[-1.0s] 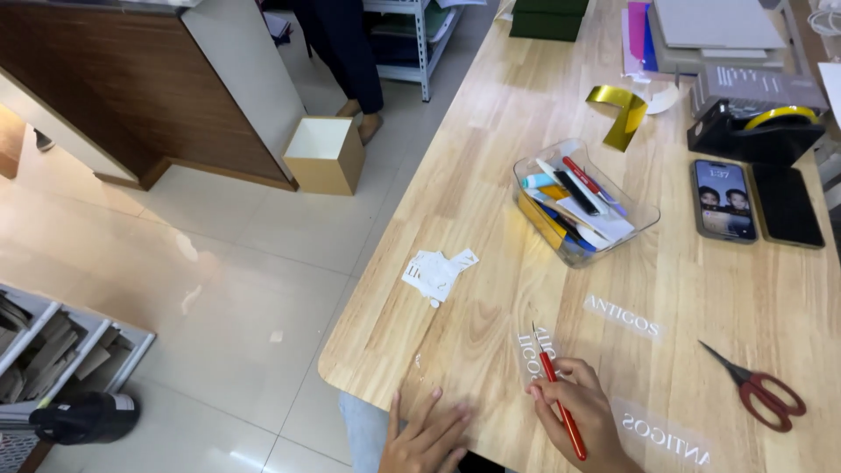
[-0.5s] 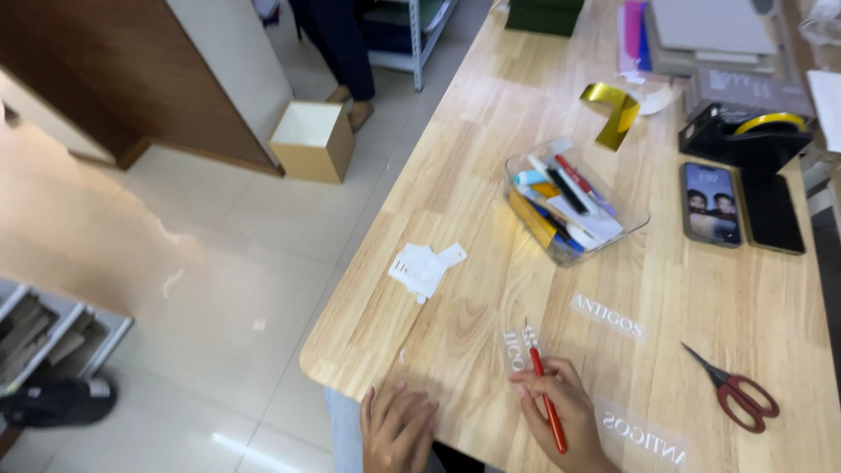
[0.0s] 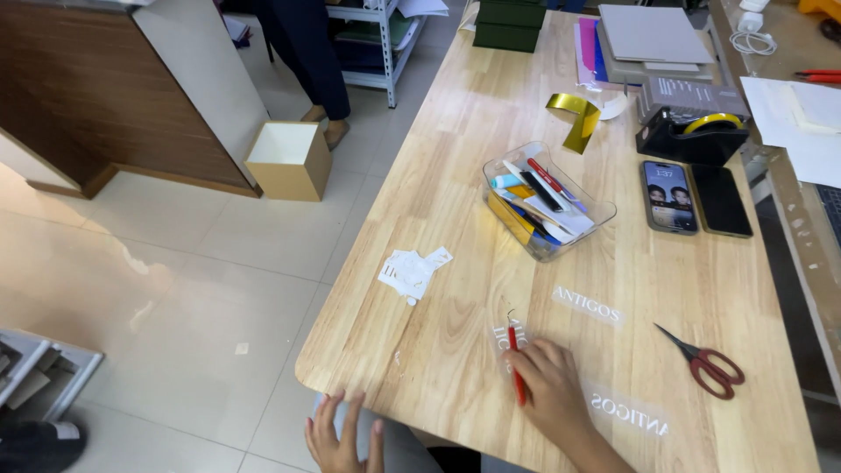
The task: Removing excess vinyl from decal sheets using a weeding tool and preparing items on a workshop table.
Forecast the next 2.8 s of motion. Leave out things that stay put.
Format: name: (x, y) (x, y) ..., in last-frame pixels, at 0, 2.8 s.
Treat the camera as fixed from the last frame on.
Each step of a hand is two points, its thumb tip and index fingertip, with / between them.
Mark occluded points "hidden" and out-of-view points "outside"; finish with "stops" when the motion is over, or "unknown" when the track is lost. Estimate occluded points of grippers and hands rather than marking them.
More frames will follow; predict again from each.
red-handled weeding tool: (515, 361) (534, 349)
left hand: (377, 420)/(361, 396) (375, 335)/(379, 329)
right hand: (516, 373)/(506, 358) (473, 419)/(484, 429)

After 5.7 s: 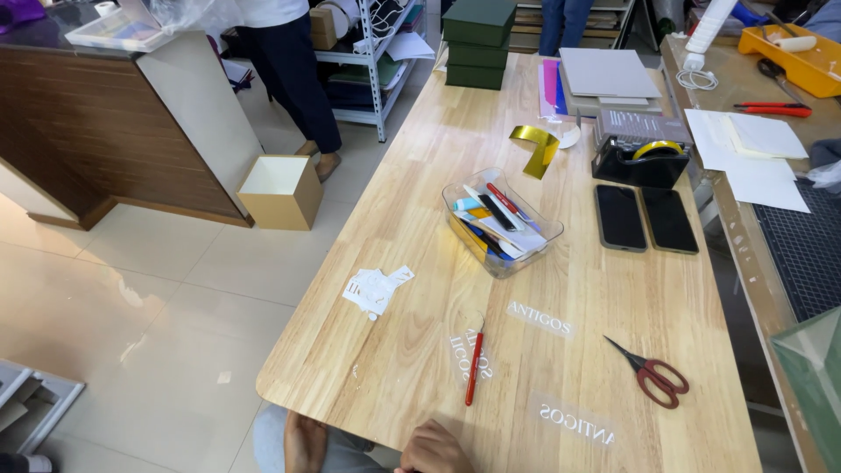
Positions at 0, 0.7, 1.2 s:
right hand: (391, 471)/outside (383, 464)/(399, 472) (416, 452)/(427, 465)

